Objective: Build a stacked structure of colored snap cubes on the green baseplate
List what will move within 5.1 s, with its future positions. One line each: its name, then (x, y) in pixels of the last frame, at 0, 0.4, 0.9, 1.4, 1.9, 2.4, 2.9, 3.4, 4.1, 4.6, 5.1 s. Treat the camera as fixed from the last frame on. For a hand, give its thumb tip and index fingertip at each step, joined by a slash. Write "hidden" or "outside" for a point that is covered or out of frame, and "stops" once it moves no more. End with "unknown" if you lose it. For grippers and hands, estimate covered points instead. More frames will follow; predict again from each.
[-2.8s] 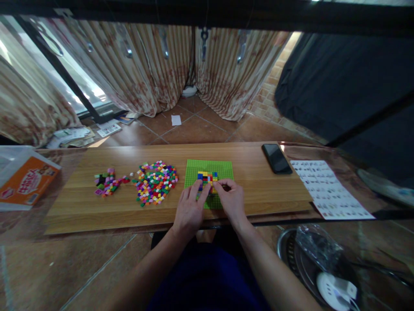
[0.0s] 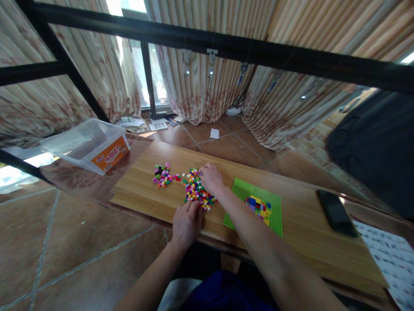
purple snap cube: hidden hidden (224, 203) (238, 219) (284, 225) (272, 215) (270, 213) stops
yellow snap cube: hidden hidden (220, 204) (236, 222) (223, 214) hidden hidden hidden hidden hidden hidden
left hand: (201, 209)/(201, 206) (201, 208)/(201, 205) (223, 209)/(220, 203) (242, 226)/(238, 222) (227, 216)/(221, 211) (216, 201)/(218, 196) (245, 212)/(251, 205) (255, 221)/(263, 212) (236, 210)/(242, 201) (196, 171)/(193, 165) (203, 173)/(203, 167)
right hand: (200, 176)/(198, 175) (208, 182)/(205, 181) (228, 208)/(223, 201) (240, 223)/(237, 224) (288, 227)/(282, 224) (277, 218)/(269, 212) (277, 213)/(272, 216) (273, 210)/(271, 213) (289, 217)/(281, 221) (293, 225)/(287, 228) (294, 225)/(287, 227)

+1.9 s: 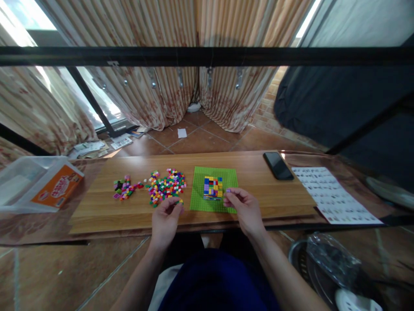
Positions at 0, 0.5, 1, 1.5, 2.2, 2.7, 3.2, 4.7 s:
purple snap cube: (228, 191) (224, 187) (221, 186) stops
left hand: (183, 203)/(180, 201) (178, 194)/(181, 190) (199, 194)/(203, 186) (209, 198)/(214, 188) (191, 195)/(195, 186) (156, 175)/(152, 170) (160, 174)/(159, 169) (183, 208)/(179, 201)
right hand: (226, 192)/(226, 191) (226, 189)/(222, 186) (223, 184)/(224, 188) (221, 183)/(223, 186) (234, 184)/(233, 189) (243, 189)/(243, 194) (243, 188)/(242, 193) (230, 199)/(230, 201)

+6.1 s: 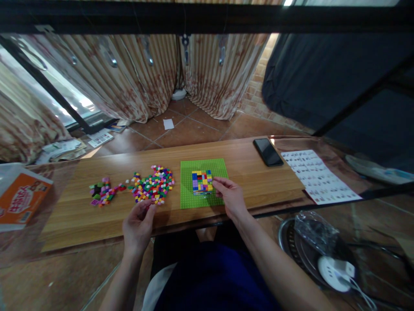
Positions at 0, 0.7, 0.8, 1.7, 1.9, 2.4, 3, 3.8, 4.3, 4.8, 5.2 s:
pink snap cube: (153, 206) (153, 205) (153, 205) (173, 215) (177, 217) (184, 221) (158, 210) hidden hidden hidden hidden
red snap cube: hidden hidden hidden hidden hidden hidden hidden hidden (163, 190) (160, 205) (182, 208)
left hand: (155, 206)/(152, 202) (156, 206)/(152, 202) (155, 206)/(152, 202) (172, 210)/(173, 210) (176, 212)/(181, 211) (188, 222)/(188, 214) (159, 213)/(162, 211) (148, 211)/(150, 205) (144, 210)/(141, 203) (157, 208)/(164, 206) (179, 210)/(183, 218)
right hand: (212, 181)/(214, 181) (212, 181)/(211, 185) (211, 181)/(211, 185) (214, 186)/(213, 193) (199, 208)/(198, 210) (190, 222)/(186, 222) (180, 214)/(175, 215) (162, 193)/(161, 196) (161, 194)/(160, 195) (159, 206)/(152, 207) (182, 214)/(177, 207)

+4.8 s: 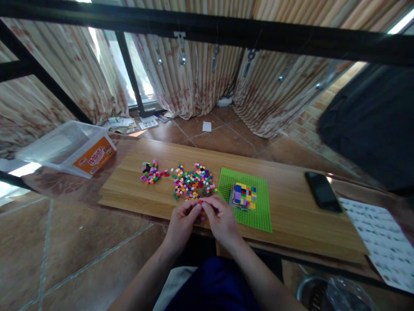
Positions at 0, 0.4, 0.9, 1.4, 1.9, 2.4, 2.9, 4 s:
red snap cube: (201, 202) (224, 215) (251, 197) (247, 200) stops
left hand: (204, 205)/(207, 206) (227, 217)/(226, 226) (234, 211)/(236, 204) (237, 211)/(243, 199) (233, 212)/(245, 202) (234, 211)/(246, 202) (198, 195)/(203, 189) (195, 173)/(196, 176)
right hand: (204, 204)/(197, 202) (225, 221)/(221, 212) (255, 207)/(250, 199) (249, 205)/(246, 197) (248, 208)/(246, 196) (260, 210)/(256, 198) (283, 213)/(279, 207) (277, 213)/(273, 209)

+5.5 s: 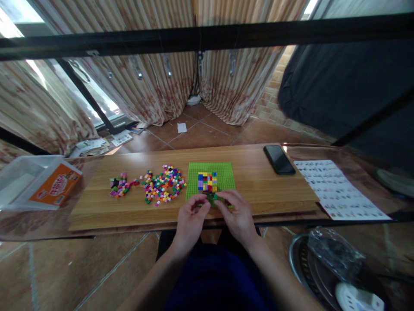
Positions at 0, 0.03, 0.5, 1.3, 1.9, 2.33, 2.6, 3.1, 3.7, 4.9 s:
dark green snap cube: (211, 198) (211, 197) (208, 189) hidden hidden (204, 188) stops
left hand: (210, 204)/(207, 199) (208, 204)/(206, 197) (202, 201)/(207, 187) (204, 202)/(211, 188) (205, 202)/(211, 189) (186, 205)/(190, 195) (161, 196)/(165, 194) (154, 189)/(158, 186) (152, 178)/(156, 179) (215, 209)/(214, 206)
right hand: (217, 202)/(213, 197) (217, 199)/(214, 194) (214, 192)/(212, 187) (217, 197)/(213, 190) (218, 199)/(214, 192) (233, 198)/(230, 193) (238, 195)/(237, 192) (236, 195)/(236, 192) (235, 195)/(235, 193) (218, 210)/(213, 203)

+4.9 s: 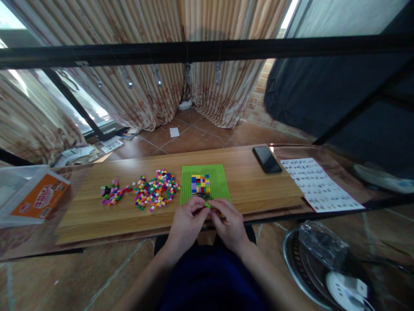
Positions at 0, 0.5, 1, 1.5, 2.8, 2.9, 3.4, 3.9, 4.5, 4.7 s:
lime green snap cube: (207, 205) (209, 204) (211, 199) (207, 187) (207, 188) (207, 188) (207, 188) (207, 188) hidden hidden
left hand: (209, 210)/(207, 207) (208, 205)/(209, 204) (209, 203)/(210, 202) (196, 200)/(199, 197) (155, 181)/(158, 179) (153, 180)/(157, 178) (160, 177)/(165, 174) (162, 176)/(165, 175) (202, 199)/(204, 194) (208, 201)/(210, 196)
right hand: (212, 210)/(206, 204) (211, 208)/(207, 204) (214, 200)/(210, 197) (209, 189)/(205, 189) (213, 188)/(215, 188) (215, 189)/(217, 190) (220, 194)/(220, 197) (221, 195)/(221, 198) (209, 199)/(208, 198) (210, 201)/(210, 198)

